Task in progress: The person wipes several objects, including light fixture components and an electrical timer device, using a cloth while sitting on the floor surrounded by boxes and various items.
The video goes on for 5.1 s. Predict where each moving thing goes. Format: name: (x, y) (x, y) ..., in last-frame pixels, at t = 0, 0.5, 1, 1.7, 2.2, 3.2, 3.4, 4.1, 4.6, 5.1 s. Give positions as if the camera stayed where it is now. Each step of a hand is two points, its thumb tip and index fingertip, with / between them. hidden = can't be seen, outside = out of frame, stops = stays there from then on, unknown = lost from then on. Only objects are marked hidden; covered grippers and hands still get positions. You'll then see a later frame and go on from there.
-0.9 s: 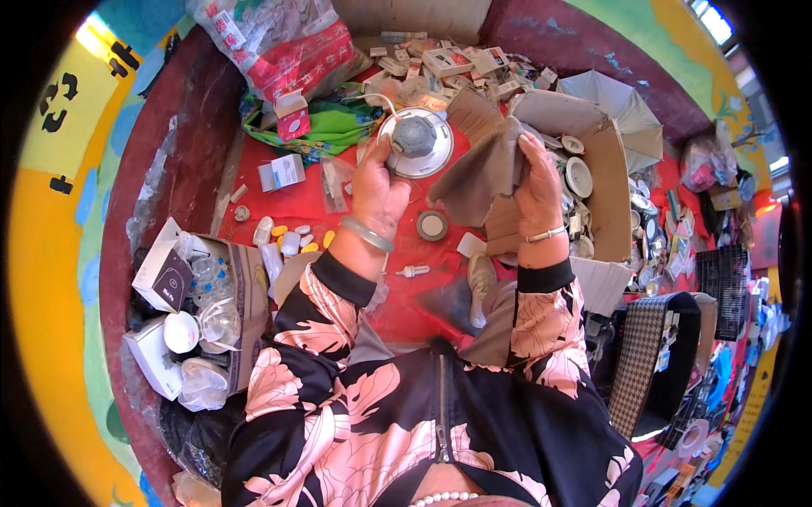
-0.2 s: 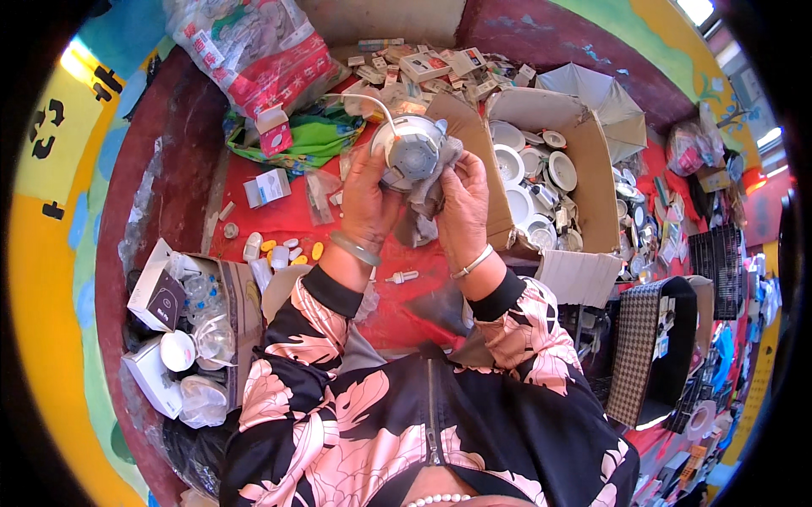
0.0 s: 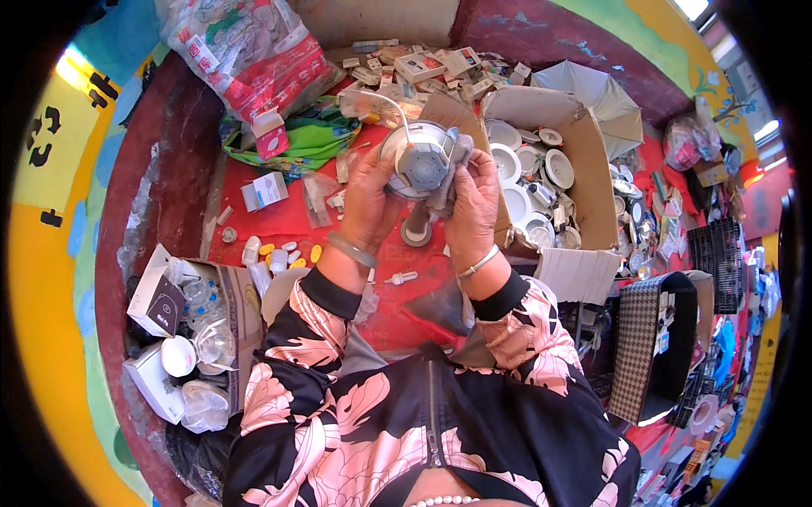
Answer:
round white and grey downlight with wire: (419, 161) (406, 159) (408, 189) (415, 215) (413, 152) (419, 170) (422, 161) (413, 157) (424, 182) (427, 228)
grey-brown wiping cloth: (449, 181) (441, 182) (452, 178) (445, 198) (453, 179) (452, 194) (453, 186) (458, 181) (466, 195) (435, 201)
left hand: (388, 148)/(407, 132) (378, 146)/(394, 130) (385, 166)/(402, 157) (407, 177)/(423, 181) (379, 145)/(403, 136) (380, 148)/(403, 150) (385, 150)/(408, 143) (370, 146)/(392, 140) (397, 165)/(411, 156) (426, 204)/(434, 203)
right hand: (455, 164)/(461, 152) (459, 162)/(459, 155) (462, 162)/(455, 153) (441, 178)/(433, 168) (467, 153)/(458, 136) (456, 159)/(446, 147) (461, 156)/(452, 143) (483, 152)/(475, 143) (467, 166)/(456, 155) (441, 202)/(438, 192)

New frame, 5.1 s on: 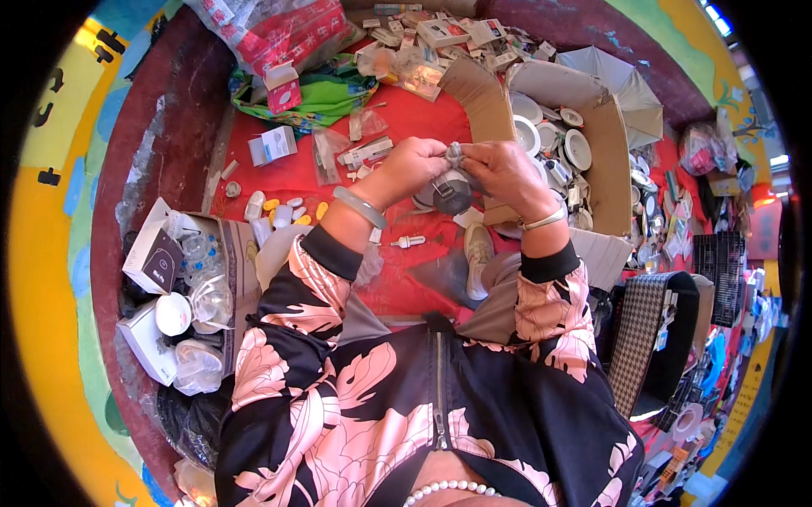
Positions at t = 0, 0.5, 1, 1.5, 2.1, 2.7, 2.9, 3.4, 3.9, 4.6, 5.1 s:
round white and grey downlight with wire: (448, 188) (440, 136) (451, 164) (430, 143) (437, 135) (454, 105) (452, 108) (468, 145) (473, 174) (476, 177) (436, 118)
grey-brown wiping cloth: (459, 161) (483, 167) (480, 155) (446, 140) (501, 148) (464, 154) (469, 141) (498, 128) (472, 137) (472, 138) (497, 153)
left hand: (450, 163)/(458, 163) (420, 112)/(433, 106) (442, 133)/(451, 133) (417, 114)/(428, 113) (412, 114)/(422, 111) (448, 115)/(461, 102) (451, 117)/(461, 102) (451, 135)/(467, 131) (459, 165)/(473, 160) (460, 160)/(473, 160) (411, 107)/(429, 105)
right hand: (466, 162)/(463, 152) (490, 142)/(479, 136) (481, 135)/(473, 129) (454, 146)/(453, 121) (520, 107)/(511, 98) (476, 121)/(488, 100) (498, 118)/(496, 101) (510, 121)/(493, 107) (483, 149)/(470, 135) (481, 146)/(472, 134) (500, 129)/(498, 115)

